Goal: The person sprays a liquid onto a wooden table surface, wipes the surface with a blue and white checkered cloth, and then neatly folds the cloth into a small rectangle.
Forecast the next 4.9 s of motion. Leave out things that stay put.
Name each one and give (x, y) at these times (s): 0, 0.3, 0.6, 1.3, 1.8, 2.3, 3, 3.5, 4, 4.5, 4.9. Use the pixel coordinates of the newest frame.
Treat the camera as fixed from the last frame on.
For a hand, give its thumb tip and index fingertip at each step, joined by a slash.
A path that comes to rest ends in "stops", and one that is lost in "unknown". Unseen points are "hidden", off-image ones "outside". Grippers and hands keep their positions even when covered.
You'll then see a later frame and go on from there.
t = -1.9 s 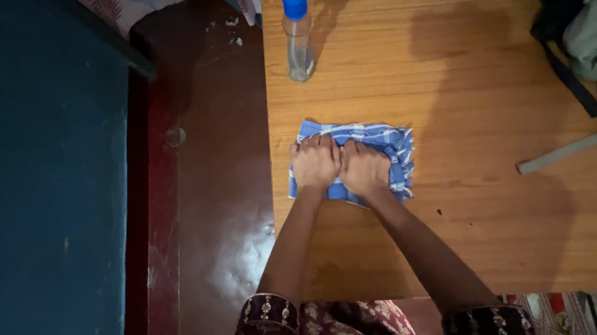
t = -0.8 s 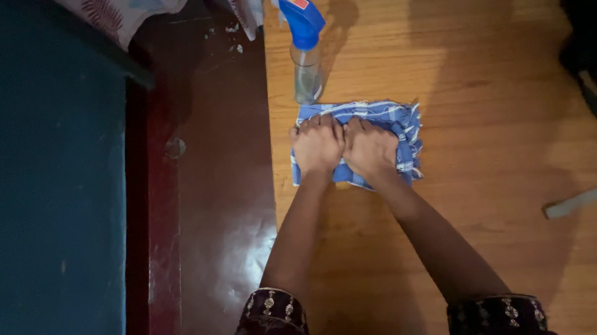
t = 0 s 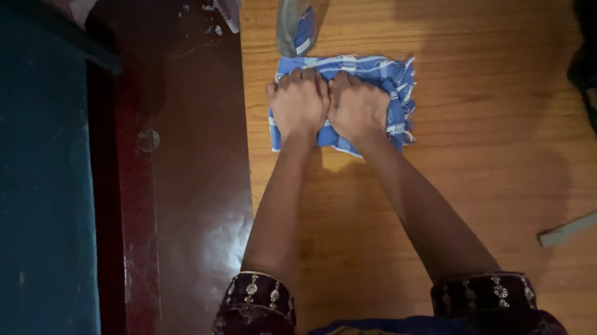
blue and white checkered cloth: (341, 104) (340, 106) (359, 156) (356, 329) (344, 297) (344, 203) (330, 125) (352, 209) outside (364, 325) (363, 218)
left hand: (322, 80)/(310, 81) (318, 86)/(306, 89) (335, 137)/(324, 136) (331, 314)/(321, 309) (320, 277)/(309, 273) (320, 183)/(311, 182) (308, 102)/(296, 105) (332, 193)/(318, 189) (352, 319)/(336, 307) (344, 307)/(329, 298) (341, 199)/(326, 195)
right hand: (330, 85)/(340, 88) (328, 90)/(338, 93) (348, 142)/(357, 145) (343, 317)/(353, 317) (327, 282)/(337, 283) (332, 190)/(341, 192) (317, 110)/(327, 110) (342, 200)/(350, 200) (362, 329)/(372, 326) (351, 313)/(360, 310) (351, 205)/(360, 206)

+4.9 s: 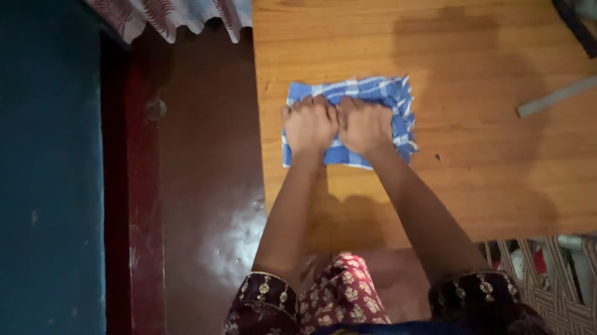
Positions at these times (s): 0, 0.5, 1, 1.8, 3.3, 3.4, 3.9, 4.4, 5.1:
blue and white checkered cloth: (349, 123) (339, 61) (331, 62) (376, 197) (350, 33) (349, 29) (361, 43) (366, 143) (346, 224)
left hand: (331, 106)/(319, 108) (321, 45)/(311, 50) (313, 44)/(305, 48) (357, 184)/(346, 183) (331, 18)/(322, 23) (332, 16)/(322, 20) (343, 22)/(332, 26) (346, 127)/(335, 131) (323, 211)/(315, 209)
right hand: (339, 110)/(346, 113) (328, 45)/(335, 50) (323, 50)/(330, 53) (367, 186)/(372, 188) (340, 16)/(347, 21) (338, 15)/(345, 20) (351, 25)/(358, 28) (355, 130)/(361, 132) (330, 215)/(340, 212)

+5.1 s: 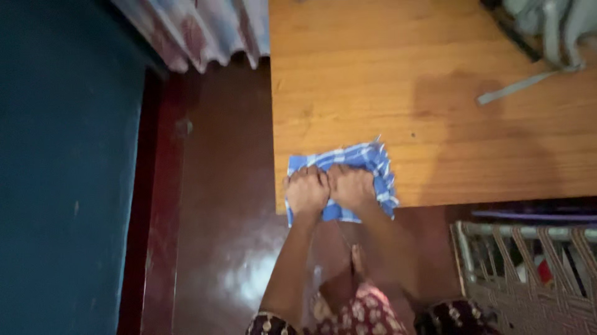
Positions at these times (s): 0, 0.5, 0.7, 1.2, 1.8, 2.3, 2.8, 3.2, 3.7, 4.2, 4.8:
blue and white checkered cloth: (340, 185) (337, 159) (338, 139) (331, 85) (328, 75) (330, 143) (324, 209) (331, 197) (322, 117) (318, 85) (321, 96)
left hand: (321, 172)/(315, 174) (320, 148)/(313, 151) (321, 126)/(313, 130) (314, 70)/(306, 77) (312, 62)/(306, 67) (311, 130)/(305, 134) (305, 196)/(298, 198) (315, 183)/(308, 185) (306, 102)/(299, 106) (302, 72)/(295, 76) (306, 84)/(300, 90)
right hand: (327, 176)/(336, 176) (326, 147)/(333, 150) (327, 126)/(334, 130) (321, 70)/(327, 76) (320, 63)/(326, 69) (319, 132)/(326, 137) (313, 197)/(320, 199) (321, 186)/(327, 188) (312, 104)/(320, 109) (307, 73)/(314, 78) (312, 85)/(319, 89)

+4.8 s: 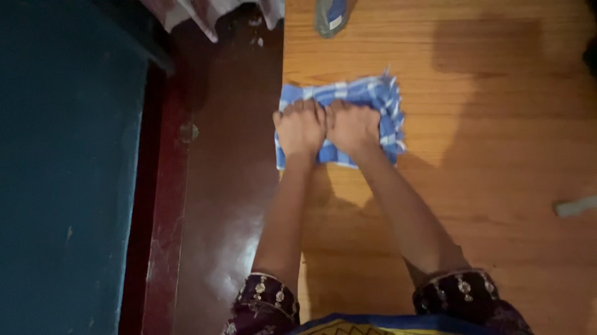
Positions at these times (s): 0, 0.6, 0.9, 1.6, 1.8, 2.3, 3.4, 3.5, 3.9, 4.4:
blue and white checkered cloth: (339, 123) (386, 254) (392, 279) (398, 146) (398, 104) (386, 37) (382, 163) (379, 187) (386, 200) (368, 181)
left hand: (319, 106)/(311, 111) (368, 235)/(356, 232) (375, 261)/(366, 257) (383, 123)/(371, 127) (385, 83)/(371, 89) (369, 19)/(357, 23) (366, 149)/(356, 151) (363, 174)/(354, 172) (300, 177)/(300, 173) (297, 196)/(297, 187)
right hand: (327, 110)/(337, 112) (377, 241)/(382, 241) (381, 267)/(388, 265) (390, 126)/(397, 133) (391, 84)/(399, 93) (376, 17)/(383, 26) (373, 150)/(380, 154) (371, 174)/(378, 178) (372, 245)/(366, 206) (401, 181)/(387, 169)

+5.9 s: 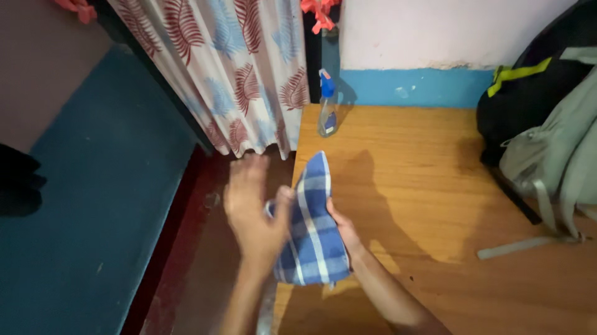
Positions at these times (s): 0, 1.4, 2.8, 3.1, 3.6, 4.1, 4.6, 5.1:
blue and white checkered cloth: (309, 228) (343, 226) (372, 186) (397, 204) (396, 203) (400, 196) stops
clear spray bottle with blue nozzle: (327, 107) (327, 107) (281, 180) (283, 174) (303, 164) (305, 161) (306, 162) (307, 156)
left hand: (285, 194)/(262, 166) (329, 155)/(312, 138) (299, 182)/(300, 172) (286, 145)/(303, 162) (296, 138)/(307, 147) (292, 137)/(303, 145) (291, 138)/(302, 147) (289, 130)/(306, 141)
right hand: (329, 200)/(302, 206) (341, 234)/(337, 213) (364, 183)/(368, 169) (387, 201)/(395, 188) (384, 197)/(393, 185) (389, 192)/(397, 179) stops

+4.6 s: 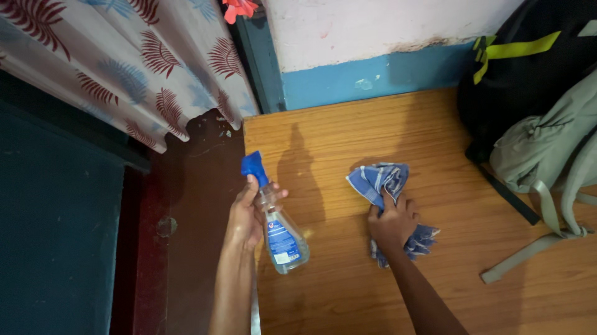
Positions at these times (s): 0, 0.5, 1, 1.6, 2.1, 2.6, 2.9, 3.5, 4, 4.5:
clear spray bottle with blue nozzle: (275, 220) (275, 217) (277, 218) (272, 217) (273, 222) (280, 228) (274, 230) (264, 229) (266, 223) (266, 221)
left hand: (250, 178)/(267, 180) (245, 173)/(270, 176) (249, 176)/(271, 179) (245, 177)/(264, 187) (250, 183)/(266, 188) (264, 192)/(274, 195) (253, 196)/(270, 199) (250, 201)/(255, 200) (247, 197)/(255, 193) (250, 201)/(254, 192)

